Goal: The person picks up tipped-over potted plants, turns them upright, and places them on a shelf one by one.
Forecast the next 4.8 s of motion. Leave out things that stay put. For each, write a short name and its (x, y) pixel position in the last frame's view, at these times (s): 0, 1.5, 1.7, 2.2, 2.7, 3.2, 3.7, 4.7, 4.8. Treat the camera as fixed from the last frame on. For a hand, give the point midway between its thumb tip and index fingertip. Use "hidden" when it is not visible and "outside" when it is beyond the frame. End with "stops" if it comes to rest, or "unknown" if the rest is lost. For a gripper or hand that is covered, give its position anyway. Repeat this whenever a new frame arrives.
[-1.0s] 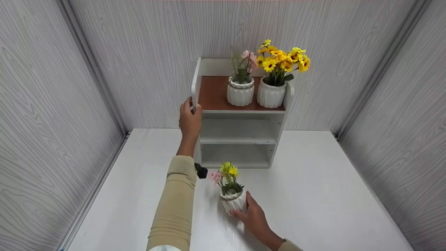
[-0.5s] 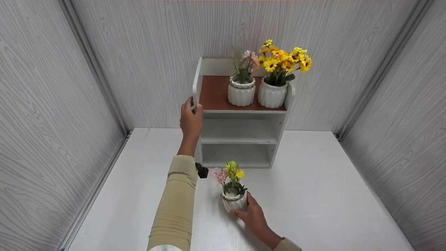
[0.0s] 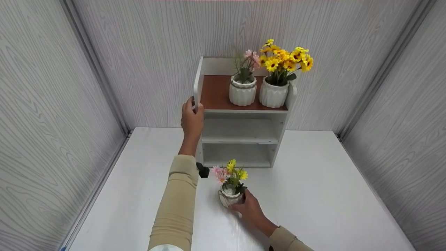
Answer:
white pot with pink and yellow flowers: (231, 190) (231, 191) (231, 191) (231, 190) (231, 190) (233, 187) (237, 164) (228, 113) (226, 110)
right hand: (232, 192) (228, 183) (228, 185) (229, 184) (229, 186) (232, 182) (235, 161) (225, 111) (224, 107)

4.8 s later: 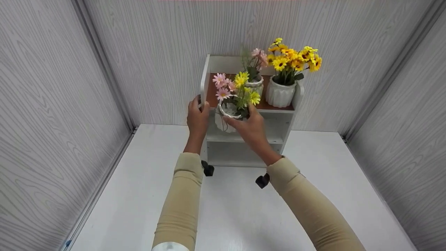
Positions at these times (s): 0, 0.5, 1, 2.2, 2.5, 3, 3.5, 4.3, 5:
white pot with pink and yellow flowers: (232, 109) (226, 98) (224, 91) (223, 86) (222, 84) (221, 81) stops
right hand: (230, 106) (226, 94) (222, 86) (221, 81) (220, 79) (219, 77) (218, 75) (221, 80) (248, 102)

